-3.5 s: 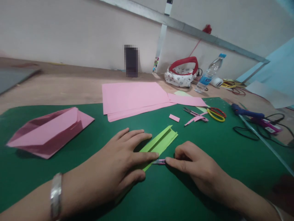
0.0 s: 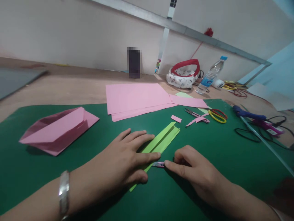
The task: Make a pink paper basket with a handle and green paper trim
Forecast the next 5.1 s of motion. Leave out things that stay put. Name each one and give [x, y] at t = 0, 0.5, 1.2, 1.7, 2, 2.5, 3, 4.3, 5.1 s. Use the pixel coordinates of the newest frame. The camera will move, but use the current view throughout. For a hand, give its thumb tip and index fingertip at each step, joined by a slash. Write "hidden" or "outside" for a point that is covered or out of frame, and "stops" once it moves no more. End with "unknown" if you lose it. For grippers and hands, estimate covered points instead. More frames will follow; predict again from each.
slim craft knife: [160, 165] [161, 166] [156, 169] [159, 169] [156, 171] [160, 162] [163, 164] [159, 167] [158, 167]
left hand: [147, 180]/[160, 160] [150, 175]/[162, 157] [147, 179]/[162, 157] [143, 182]/[161, 156] [145, 180]/[164, 155] [147, 170]/[165, 158] [146, 171]/[164, 158] [146, 172]/[164, 159] [143, 175]/[163, 158]
right hand: [171, 172]/[171, 170] [170, 166]/[179, 172] [166, 172]/[171, 177] [167, 168]/[177, 174] [167, 177]/[171, 174] [171, 168]/[169, 165] [174, 169]/[168, 164] [170, 174]/[170, 171] [170, 172]/[169, 168]

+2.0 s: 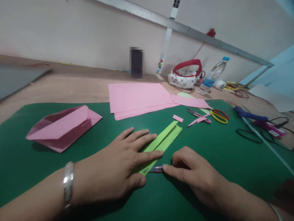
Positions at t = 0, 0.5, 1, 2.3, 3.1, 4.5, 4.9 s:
folded green paper strip: [159, 146] [160, 141] [160, 141] [159, 142] [159, 143] [160, 142] [163, 141]
slim craft knife: [158, 169] [163, 161] [165, 163] [162, 166] [161, 166] [155, 188] [210, 122]
left hand: [149, 178]/[166, 154] [150, 169]/[168, 156] [150, 170]/[167, 157] [149, 171]/[166, 157] [146, 173]/[166, 157] [147, 169]/[167, 157] [142, 164]/[166, 150]
right hand: [170, 176]/[174, 173] [174, 166]/[172, 164] [177, 168]/[171, 163] [173, 172]/[173, 169] [173, 171]/[171, 167] [170, 193]/[163, 186] [218, 128]/[209, 124]

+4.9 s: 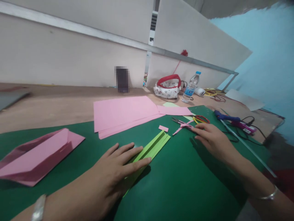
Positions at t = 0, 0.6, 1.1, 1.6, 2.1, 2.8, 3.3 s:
folded green paper strip: [147, 155] [146, 158] [150, 159] [145, 163] [148, 157] stops
slim craft knife: [192, 128] [203, 132] stops
left hand: [127, 182]/[150, 164] [133, 164]/[138, 167] [130, 163]/[137, 168] [127, 166]/[134, 165] [126, 162]/[126, 169] [128, 169]/[128, 180] [137, 164]/[137, 172]
right hand: [197, 134]/[190, 130] [172, 159]/[174, 163] [192, 107]/[184, 106] [159, 152]/[159, 149] [160, 144]/[165, 149] [164, 156]/[169, 154] [160, 150]/[159, 154]

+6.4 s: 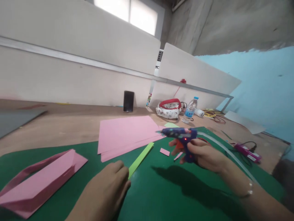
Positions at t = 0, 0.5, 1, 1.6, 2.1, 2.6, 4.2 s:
folded green paper strip: [138, 163] [142, 161] [141, 165] [140, 170] [140, 171] [139, 173] [139, 168]
blue hot glue gun: [180, 135] [168, 143] [170, 143] [169, 147] [165, 145] [165, 147] [163, 147]
left hand: [129, 177]/[127, 188] [123, 178]/[133, 172] unknown
right hand: [187, 143]/[177, 144] [171, 150]/[164, 153] [173, 148]/[171, 157] [170, 149]/[178, 164] [167, 149]/[174, 158] [166, 150]/[173, 158] [165, 150]/[176, 159]

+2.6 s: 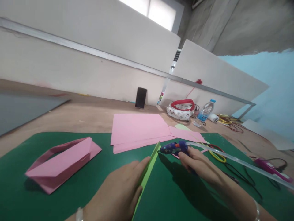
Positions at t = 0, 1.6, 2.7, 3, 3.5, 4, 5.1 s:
blue hot glue gun: [177, 149] [176, 148] [172, 149] [171, 147] [171, 152] [170, 153] [171, 159]
left hand: [142, 185]/[154, 163] [141, 191]/[152, 177] [137, 199]/[151, 179] [136, 205]/[150, 179] [135, 209]/[149, 182] [135, 207]/[151, 180] [136, 205]/[149, 177]
right hand: [177, 153]/[185, 162] [176, 152]/[187, 164] [172, 155]/[187, 169] [171, 153]/[187, 166] [170, 153]/[184, 165] [170, 159]/[187, 170] [175, 166]/[188, 173]

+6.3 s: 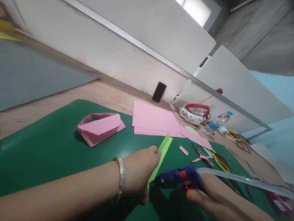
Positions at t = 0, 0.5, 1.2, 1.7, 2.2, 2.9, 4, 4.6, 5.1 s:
blue hot glue gun: [181, 179] [180, 183] [180, 181] [182, 163] [187, 149] [222, 130] [271, 156] stops
left hand: [142, 209]/[160, 161] [145, 193]/[159, 174] [144, 190]/[159, 176] [143, 188]/[159, 175] [147, 190]/[162, 176] [143, 176]/[158, 171] [145, 154]/[143, 164] [143, 155]/[144, 165] [140, 160]/[143, 169]
right hand: [188, 197]/[182, 188] [184, 198]/[175, 192] [186, 191]/[179, 183] [186, 173]/[187, 178] [188, 156]/[197, 165] [211, 135]/[211, 139] [218, 146]/[213, 143] [183, 153]/[180, 157] [181, 156]/[180, 161]

